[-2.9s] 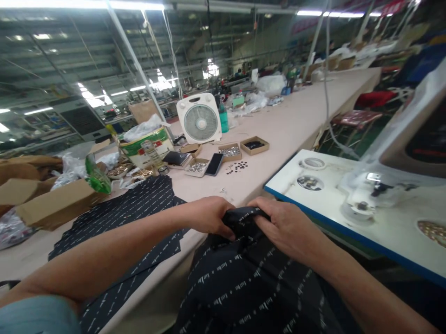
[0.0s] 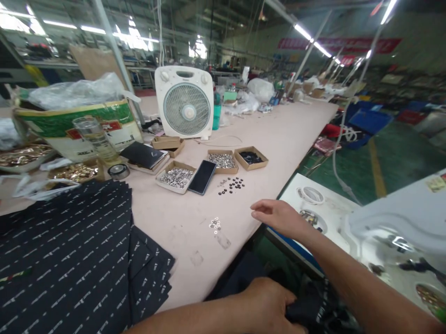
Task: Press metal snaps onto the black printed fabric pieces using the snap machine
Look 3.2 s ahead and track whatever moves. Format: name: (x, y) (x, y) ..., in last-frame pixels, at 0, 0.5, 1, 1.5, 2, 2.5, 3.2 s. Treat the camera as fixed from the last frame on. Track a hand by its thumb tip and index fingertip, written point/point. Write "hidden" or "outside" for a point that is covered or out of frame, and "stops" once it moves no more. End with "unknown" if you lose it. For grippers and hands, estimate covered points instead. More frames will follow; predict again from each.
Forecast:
black printed fabric piece: (317, 308) outside outside outside outside hidden outside
small black metal snap: hidden (230, 190) (234, 192) outside outside outside hidden
right hand: (253, 213)/(251, 212) (232, 191)/(232, 193) (237, 194)/(236, 197) outside outside outside unknown

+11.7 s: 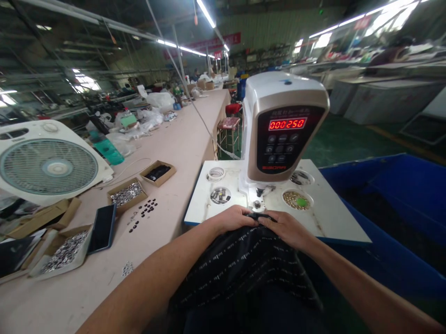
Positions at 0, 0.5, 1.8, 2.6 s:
black printed fabric piece: (247, 264) (254, 237) (255, 254) (256, 247)
left hand: (257, 226)/(257, 225) (257, 205)/(254, 205) (255, 202)/(250, 201) (253, 203)/(250, 201)
right hand: (260, 217)/(261, 226) (258, 198)/(264, 207) (260, 197)/(263, 202) (262, 196)/(263, 200)

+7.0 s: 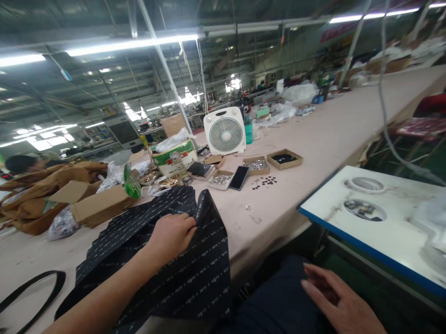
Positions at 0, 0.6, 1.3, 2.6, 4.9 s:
black printed fabric piece: (188, 264) (277, 279) outside outside hidden
left hand: (194, 227)/(190, 232) (282, 251)/(282, 247) (349, 309)/(376, 257) (353, 291)/(346, 290) unknown
right hand: (307, 281)/(302, 271) (295, 263)/(289, 259) (384, 293)/(391, 304) (379, 300)/(372, 290) (259, 192)/(257, 190)

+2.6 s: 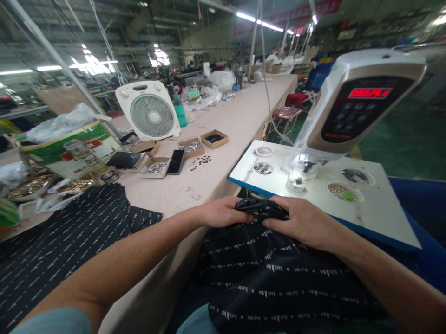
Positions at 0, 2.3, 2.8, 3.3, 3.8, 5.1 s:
black printed fabric piece: (272, 269) hidden hidden hidden (271, 225) (276, 287)
small black metal snap: hidden (192, 168) (192, 168) (202, 171) (216, 175) (275, 253)
right hand: (266, 220)/(264, 215) (196, 170)/(195, 170) (194, 168)/(194, 171) (195, 169)/(194, 171) (218, 173)/(220, 175) (282, 257)/(273, 238)

